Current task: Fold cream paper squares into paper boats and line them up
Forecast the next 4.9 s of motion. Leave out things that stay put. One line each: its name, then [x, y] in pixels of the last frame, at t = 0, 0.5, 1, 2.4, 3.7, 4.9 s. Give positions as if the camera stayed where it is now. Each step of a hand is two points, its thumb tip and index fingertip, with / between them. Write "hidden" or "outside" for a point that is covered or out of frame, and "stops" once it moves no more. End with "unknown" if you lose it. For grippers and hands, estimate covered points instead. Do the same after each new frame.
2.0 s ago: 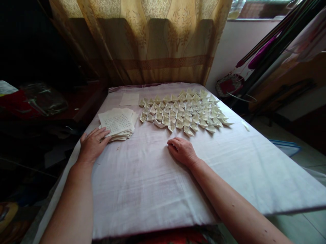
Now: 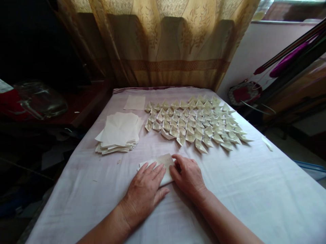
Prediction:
left hand: [168, 190]/[168, 170] [162, 189]/[168, 176] [150, 170]/[152, 164] [161, 172]/[164, 165] [164, 181]/[166, 166] [165, 181]/[166, 165]
right hand: [174, 165]/[171, 160] [173, 166]/[171, 169] [172, 166]/[171, 169] [171, 164]/[168, 165] stops

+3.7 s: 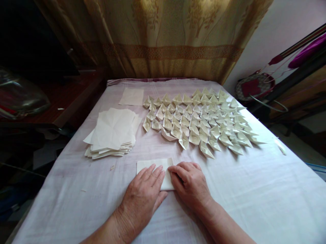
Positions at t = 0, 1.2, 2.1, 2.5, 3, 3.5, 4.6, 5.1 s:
cream paper square with writing on one side: [157, 172] [157, 172] [159, 172] [163, 174] [165, 174] [165, 175] [156, 176] [157, 173]
left hand: [164, 190]/[166, 173] [165, 191]/[166, 172] [166, 192]/[167, 172] [160, 178]/[166, 173] [160, 185]/[166, 172] [166, 187]/[164, 174] [140, 195]/[142, 190] [152, 189]/[154, 193]
right hand: [173, 171]/[168, 172] [174, 171]/[169, 173] [174, 173]/[171, 174] [166, 172]/[170, 172] [164, 185]/[170, 175] [175, 185]/[174, 175] stops

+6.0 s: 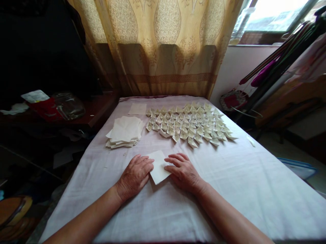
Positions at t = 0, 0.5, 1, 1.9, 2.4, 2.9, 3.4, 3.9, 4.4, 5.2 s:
cream paper square with writing on one side: [158, 167] [155, 162] stops
left hand: [148, 172]/[154, 170] [149, 171]/[150, 173] [151, 168]/[157, 162] [157, 176]/[161, 165] [157, 175]/[161, 165] [156, 174]/[161, 165] [156, 174]/[162, 167] [148, 178]/[153, 170] [145, 176]/[148, 170] [149, 167]/[147, 168]
right hand: [170, 171]/[164, 169] [167, 166]/[166, 169] [165, 160]/[167, 165] [164, 158]/[162, 152] [165, 158]/[163, 152] [162, 160]/[164, 162] [166, 164]/[166, 164] stops

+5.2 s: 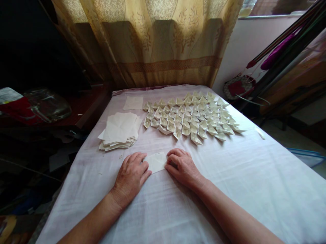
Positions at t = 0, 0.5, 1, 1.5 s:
left hand: [149, 170]/[146, 171] [143, 170]/[141, 156] [144, 169]/[145, 161] [146, 172]/[150, 166]
right hand: [167, 165]/[168, 166] [167, 165]/[168, 166] [166, 164]/[166, 163] [163, 166]/[159, 169]

